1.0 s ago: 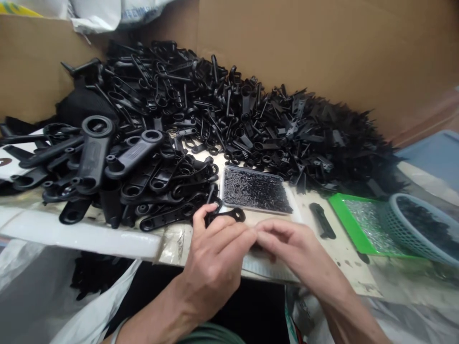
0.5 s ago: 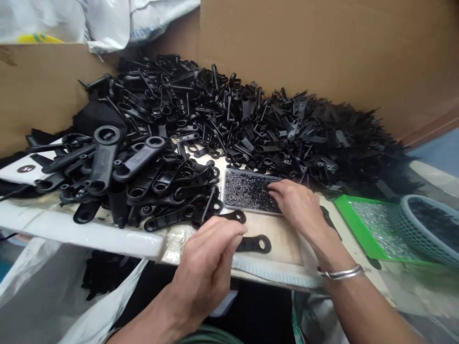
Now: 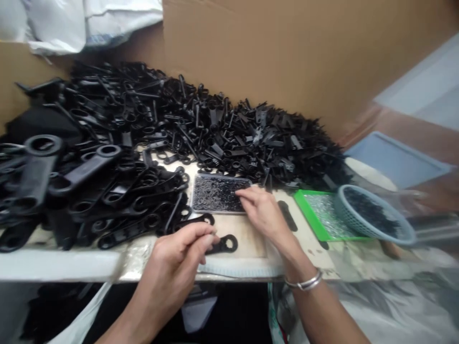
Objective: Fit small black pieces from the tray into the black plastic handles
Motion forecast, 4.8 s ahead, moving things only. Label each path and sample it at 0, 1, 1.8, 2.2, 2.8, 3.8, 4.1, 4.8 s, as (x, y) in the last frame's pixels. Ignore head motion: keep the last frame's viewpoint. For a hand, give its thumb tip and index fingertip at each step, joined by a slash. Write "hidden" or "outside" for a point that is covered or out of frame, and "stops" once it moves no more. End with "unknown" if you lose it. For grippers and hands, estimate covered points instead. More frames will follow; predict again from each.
black plastic handle: (222, 245) (222, 245) (222, 245) (222, 245) (222, 245) (219, 247) (219, 247) (232, 248)
left hand: (212, 235)/(216, 234) (224, 247)/(230, 249) (225, 253)/(233, 262) (225, 257)/(232, 268) (222, 254)/(228, 267) (211, 255)/(214, 257) (210, 253)/(214, 253) (214, 241)/(219, 254)
right hand: (244, 198)/(232, 194) (229, 244)/(224, 241) (234, 255)/(227, 256) (234, 260)/(226, 256) (232, 260)/(224, 257) (235, 257)/(231, 254) (236, 252)/(232, 251) (246, 253)/(241, 257)

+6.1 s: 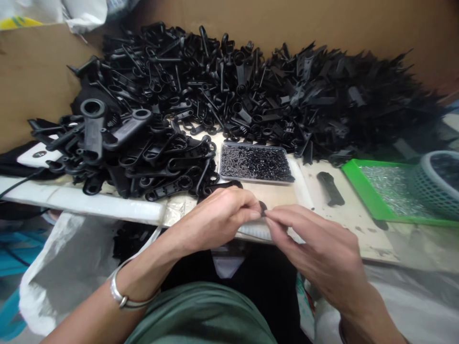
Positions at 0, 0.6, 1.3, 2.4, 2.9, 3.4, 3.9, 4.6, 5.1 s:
black plastic handle: (261, 206) (261, 206) (261, 206) (245, 209) (241, 207) (236, 206) (229, 203) (225, 199) (239, 205)
left hand: (257, 210)/(257, 221) (252, 212)/(253, 224) (252, 214)/(257, 222) (239, 216)/(234, 228) (238, 216)/(236, 227) (238, 221)/(245, 221) (235, 223)/(244, 222) (239, 227)/(251, 220) (237, 222)/(253, 215)
right hand: (272, 223)/(267, 220) (263, 227)/(256, 219) (263, 222)/(258, 218) (266, 218)/(262, 214) (264, 218)/(262, 227) (257, 211)/(259, 225) (256, 209)/(264, 225) (266, 215)/(261, 227) (272, 205)/(274, 218)

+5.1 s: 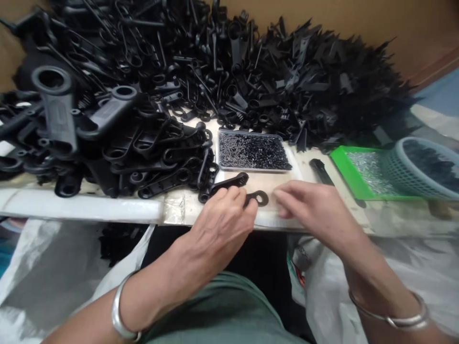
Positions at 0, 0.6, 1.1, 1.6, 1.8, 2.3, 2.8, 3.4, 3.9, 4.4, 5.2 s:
black plastic handle: (253, 199) (282, 214) (303, 211) (324, 172) (315, 166) stops
black plastic handle: (229, 184) (229, 184) (229, 184) (228, 181) (229, 182) (247, 194) (245, 194) (246, 196) (249, 194) (245, 197) (245, 197)
left hand: (241, 214)/(256, 205) (245, 224)/(269, 213) (260, 222)/(286, 209) (215, 182)/(218, 189) (211, 182)/(216, 192) (242, 195)/(235, 200) (241, 198)/(237, 204) (235, 199)/(236, 206) (243, 199)/(240, 201) (220, 153)/(224, 166) (237, 153)/(234, 166)
right hand: (275, 195)/(276, 207) (295, 209)/(282, 195) (305, 202)/(294, 184) (316, 156)/(305, 154) (323, 158)/(310, 152) (281, 172)/(270, 169) (262, 196)/(259, 208) (265, 199)/(279, 208) (279, 164)/(272, 163) (270, 154)/(263, 155) (280, 165)/(273, 167)

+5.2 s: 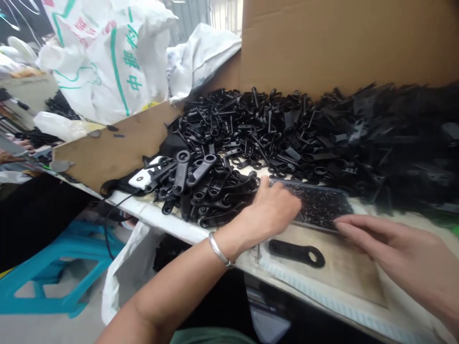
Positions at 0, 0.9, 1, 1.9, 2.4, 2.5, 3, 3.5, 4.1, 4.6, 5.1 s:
small black piece: hidden hidden hidden hidden (324, 223) (326, 225) (328, 233) (329, 236) (329, 239) stops
left hand: (287, 203)/(284, 214) (290, 203)/(286, 214) (289, 203)/(286, 214) (282, 195)/(288, 201) (319, 218)/(307, 206) (322, 222)/(309, 209) (326, 230)/(314, 220) (334, 239)/(320, 229) (336, 239)/(321, 231) (342, 244)/(324, 234) (335, 242)/(324, 235)
right hand: (342, 225)/(335, 225) (322, 228)/(317, 228) (323, 229)/(317, 229) (331, 228)/(324, 224) (333, 223)/(328, 215) (331, 227)/(329, 219) (333, 238)/(333, 231) (330, 243)/(330, 233) (338, 243)/(330, 238) (342, 248)/(335, 248) (338, 247)/(330, 245)

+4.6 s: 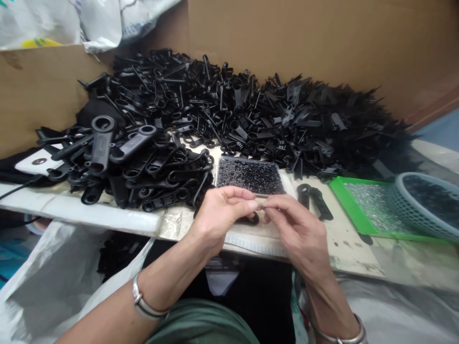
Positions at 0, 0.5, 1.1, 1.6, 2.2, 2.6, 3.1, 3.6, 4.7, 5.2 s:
left hand: (266, 203)/(256, 198) (263, 203)/(256, 199) (259, 206)/(254, 204) (252, 210)/(261, 207) (227, 222)/(234, 224) (228, 223)/(236, 224) (231, 228)/(241, 230) (232, 236)/(242, 237) (229, 235)/(247, 229) (231, 228)/(256, 227)
right hand: (268, 207)/(264, 208) (265, 207)/(261, 206) (260, 210)/(260, 207) (259, 214)/(260, 211) (263, 223)/(261, 225) (257, 224)/(255, 226) (250, 224)/(252, 236) (252, 221)/(257, 235) (256, 221)/(256, 234) (276, 228)/(269, 211)

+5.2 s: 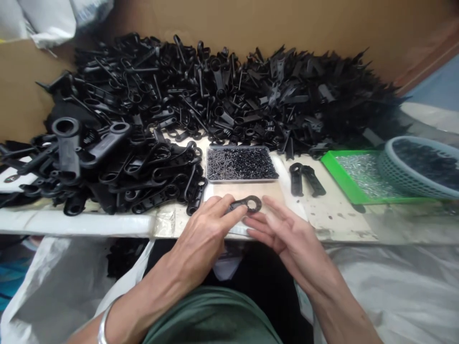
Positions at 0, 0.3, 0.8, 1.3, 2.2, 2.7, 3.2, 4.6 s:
black plastic handle: (242, 204) (247, 210) (319, 183) (307, 175) stops
left hand: (224, 218)/(249, 214) (222, 226)/(252, 217) (225, 213)/(233, 200) (185, 190)/(180, 207) (210, 196)/(209, 207) (219, 172)/(222, 185) (223, 170)/(224, 181) (235, 209)/(231, 215)
right hand: (267, 211)/(262, 196) (266, 212)/(261, 193) (328, 166)/(320, 158) (315, 166)/(306, 160) (246, 166)/(244, 166) (252, 159)/(247, 164) (255, 179)/(255, 186) unknown

